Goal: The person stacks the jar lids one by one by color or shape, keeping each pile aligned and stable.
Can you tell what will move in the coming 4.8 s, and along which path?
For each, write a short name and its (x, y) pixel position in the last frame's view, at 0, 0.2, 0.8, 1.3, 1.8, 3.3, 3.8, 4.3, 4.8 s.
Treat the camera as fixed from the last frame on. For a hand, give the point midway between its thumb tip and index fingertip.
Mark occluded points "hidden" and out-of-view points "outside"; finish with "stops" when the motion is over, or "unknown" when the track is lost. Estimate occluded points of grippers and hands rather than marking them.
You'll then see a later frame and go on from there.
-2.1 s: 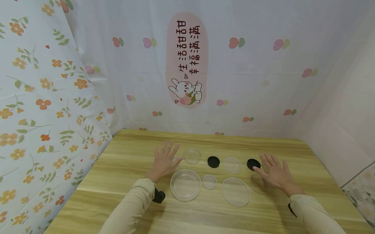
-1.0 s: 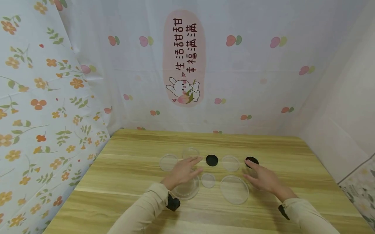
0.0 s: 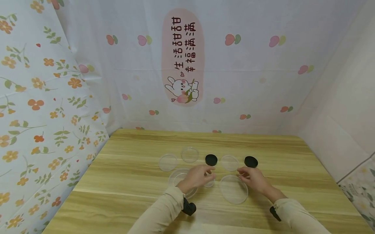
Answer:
large clear plastic lid: (234, 190) (234, 190) (234, 190) (232, 188) (231, 187) (231, 187) (229, 184) (223, 180) (211, 175)
left hand: (218, 173) (219, 175) (223, 178) (223, 179) (221, 178) (220, 181) (219, 175) (213, 171) (201, 167)
right hand: (241, 175) (240, 176) (241, 178) (241, 179) (240, 179) (240, 179) (240, 175) (236, 173) (224, 168)

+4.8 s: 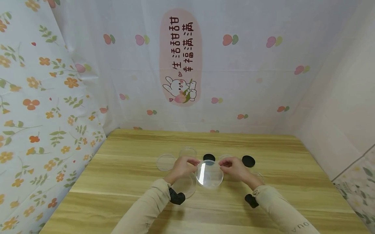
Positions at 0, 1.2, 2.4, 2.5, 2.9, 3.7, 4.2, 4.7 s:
large clear plastic lid: (209, 174) (183, 180) (181, 182) (182, 182) stops
left hand: (199, 166) (175, 172) (171, 178) (172, 178) (172, 177) (173, 177) (173, 175) (172, 166)
right hand: (222, 168) (195, 170) (193, 174) (193, 174) (193, 174) (194, 171) (194, 170) (195, 164)

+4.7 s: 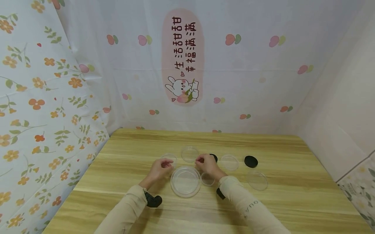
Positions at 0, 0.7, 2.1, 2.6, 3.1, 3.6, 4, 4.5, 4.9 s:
medium clear plastic lid: (190, 154) (190, 154) (190, 157) (190, 157) (189, 155) (189, 154) (189, 155) (188, 163) (186, 172)
left hand: (174, 166) (181, 154) (187, 155) (187, 153) (185, 152) (184, 151) (184, 152) (182, 158) (181, 165)
right hand: (197, 163) (200, 149) (199, 155) (198, 155) (199, 152) (198, 150) (199, 151) (198, 159) (195, 166)

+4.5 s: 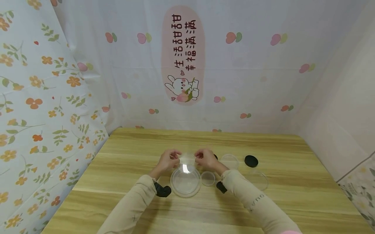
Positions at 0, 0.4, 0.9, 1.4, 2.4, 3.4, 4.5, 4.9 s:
medium clear plastic lid: (187, 163) (186, 171) (185, 176) stops
left hand: (182, 158) (181, 165) (182, 169) (182, 171) (182, 172) (182, 171) (167, 161) (163, 159)
right hand: (198, 159) (195, 166) (196, 169) (194, 171) (194, 171) (193, 171) (180, 156) (180, 154)

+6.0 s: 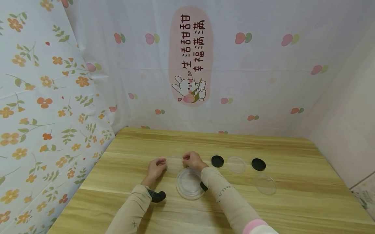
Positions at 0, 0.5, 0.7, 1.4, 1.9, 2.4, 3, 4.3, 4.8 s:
medium clear plastic lid: (175, 164) (176, 165) (177, 165) (178, 159) (182, 159) (188, 163) (191, 172) (192, 179) (192, 179)
left hand: (169, 163) (170, 163) (169, 163) (171, 156) (176, 155) (180, 159) (185, 168) (186, 175) (187, 175)
right hand: (184, 161) (185, 161) (186, 161) (188, 152) (191, 153) (197, 157) (200, 166) (201, 174) (201, 174)

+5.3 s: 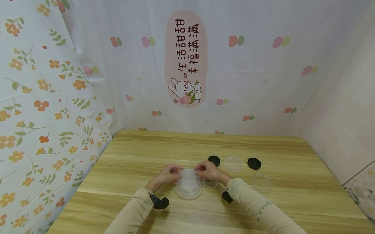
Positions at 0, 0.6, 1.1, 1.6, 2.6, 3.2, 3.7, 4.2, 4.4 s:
left hand: (184, 174) (186, 169) (198, 165) (213, 163) (229, 162) (231, 165) (230, 168) stops
right hand: (197, 173) (202, 169) (217, 165) (232, 160) (243, 156) (240, 156) (240, 161) (241, 166) (241, 167)

